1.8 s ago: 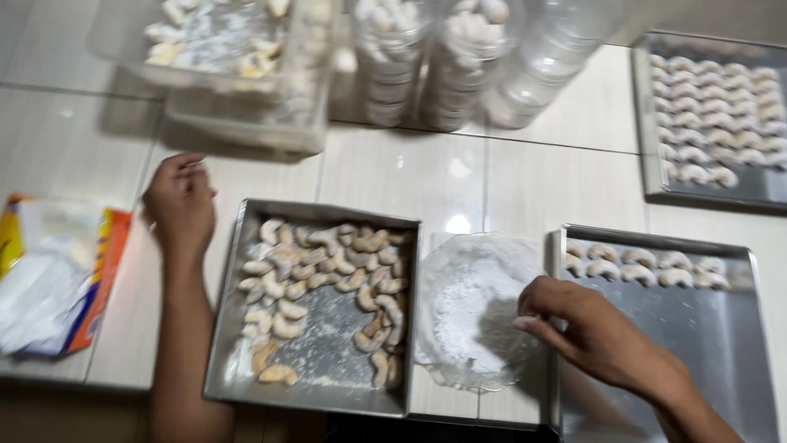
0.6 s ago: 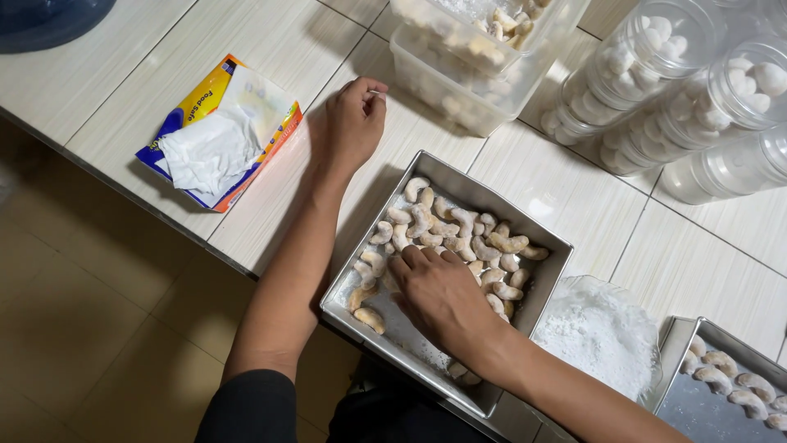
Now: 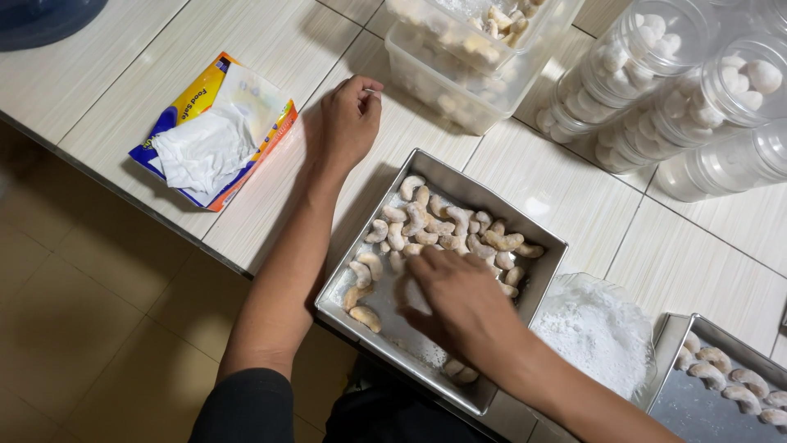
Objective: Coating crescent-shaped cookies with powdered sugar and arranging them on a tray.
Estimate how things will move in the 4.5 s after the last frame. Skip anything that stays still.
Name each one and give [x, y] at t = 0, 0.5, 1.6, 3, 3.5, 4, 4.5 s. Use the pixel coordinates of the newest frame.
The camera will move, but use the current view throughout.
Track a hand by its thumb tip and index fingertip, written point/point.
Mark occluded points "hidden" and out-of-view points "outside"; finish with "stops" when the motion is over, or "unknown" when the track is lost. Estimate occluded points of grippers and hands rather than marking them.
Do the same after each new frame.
crescent-shaped cookie: [414, 295] [582, 345] [580, 331] [553, 359] [557, 359] stops
right hand: [403, 310]/[406, 292] [572, 361]/[594, 350] [583, 354]/[586, 336] [552, 387]/[552, 363] [563, 383]/[553, 358] [569, 375]/[562, 359] [589, 368]/[581, 371]

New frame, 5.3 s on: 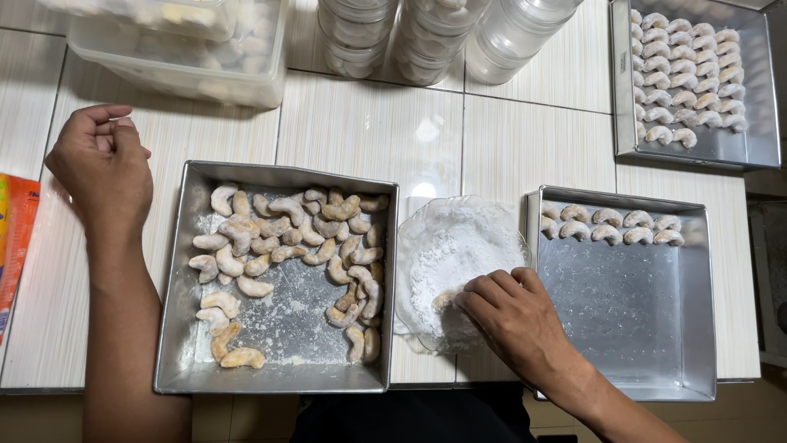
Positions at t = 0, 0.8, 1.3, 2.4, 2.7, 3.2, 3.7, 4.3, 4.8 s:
crescent-shaped cookie: [445, 299] [444, 296] [444, 295] [450, 300] [449, 300] [453, 294] [459, 287] [453, 281] [456, 277]
right hand: [467, 302]/[465, 301] [459, 304]/[445, 301] [462, 307]/[451, 294] [477, 300]/[465, 296] [476, 302]/[463, 294] [482, 302]/[465, 290] [478, 298]/[472, 283] [459, 289]/[459, 274] [490, 281]/[458, 270]

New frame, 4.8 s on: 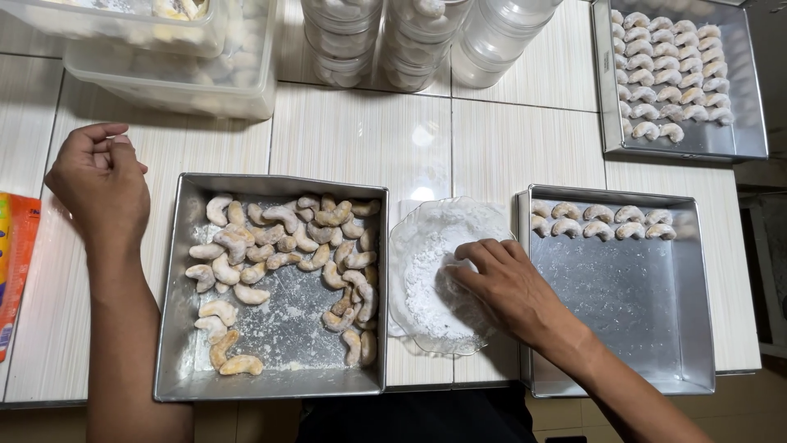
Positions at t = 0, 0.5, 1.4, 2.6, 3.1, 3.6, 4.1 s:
crescent-shaped cookie: [450, 278] [457, 286] [445, 291] [455, 290] [457, 285] [467, 271] [464, 269]
right hand: [484, 280]/[451, 272] [477, 282]/[467, 278] [475, 290]/[441, 282] [475, 289]/[461, 284] [480, 281]/[463, 271] [475, 276]/[477, 264] [477, 275]/[469, 258]

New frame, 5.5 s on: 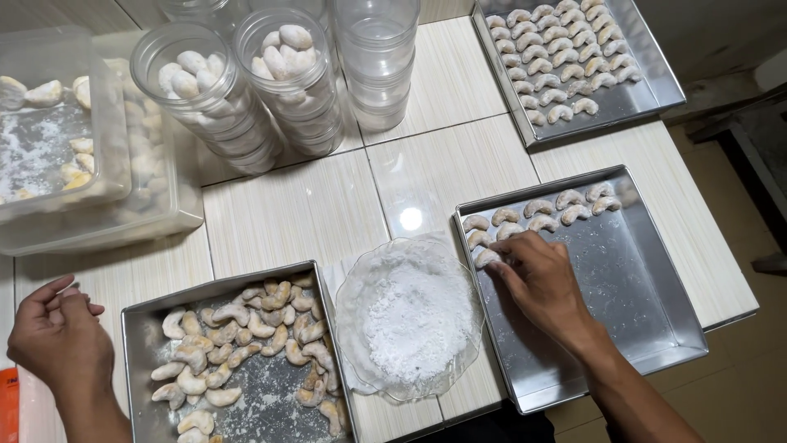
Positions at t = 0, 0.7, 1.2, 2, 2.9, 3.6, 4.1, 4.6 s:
crescent-shaped cookie: [271, 316] [271, 316] [271, 316] [271, 316] [263, 318] [269, 312] [389, 315] [415, 319]
right hand: [491, 267]/[492, 250] [483, 265]/[490, 255] [499, 261]/[500, 242] [362, 354]/[343, 349] [274, 333]/[288, 325] [287, 340]/[279, 326] [388, 324]/[390, 318] [430, 323]/[436, 319]

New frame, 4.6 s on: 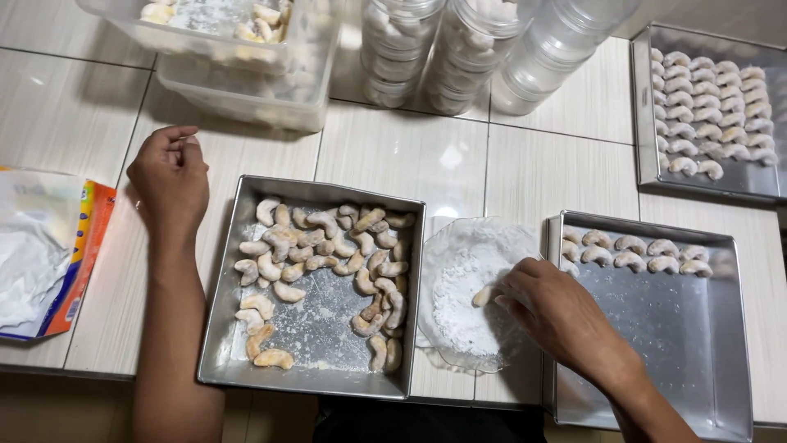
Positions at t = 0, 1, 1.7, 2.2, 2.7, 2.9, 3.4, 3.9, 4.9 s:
crescent-shaped cookie: [483, 295] [485, 310] [466, 318] [467, 319] [470, 317] [469, 317] [471, 318] stops
right hand: [503, 303]/[509, 301] [496, 316]/[495, 312] [465, 344]/[468, 319] [472, 335]/[470, 314] [490, 321]/[487, 317] [493, 333]/[475, 311] [482, 331]/[478, 315] [490, 324]/[491, 321] [490, 324]/[491, 322]

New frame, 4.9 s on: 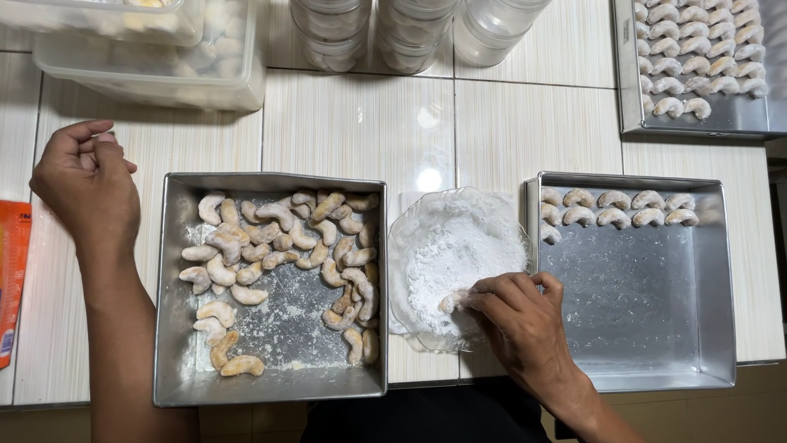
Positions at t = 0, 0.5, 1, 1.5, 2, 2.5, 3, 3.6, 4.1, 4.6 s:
crescent-shaped cookie: [453, 300] [451, 295] [461, 286] [462, 284] [465, 284] [462, 284] [461, 284] [457, 284] [461, 289] [464, 275]
right hand: [468, 305]/[468, 303] [468, 310]/[459, 291] [483, 293]/[478, 289] [480, 288]/[478, 284] [474, 292]/[481, 291] [469, 300]/[477, 289] [497, 300]/[465, 292] [489, 283]/[474, 270] [479, 287]/[472, 286] [480, 282]/[468, 269]

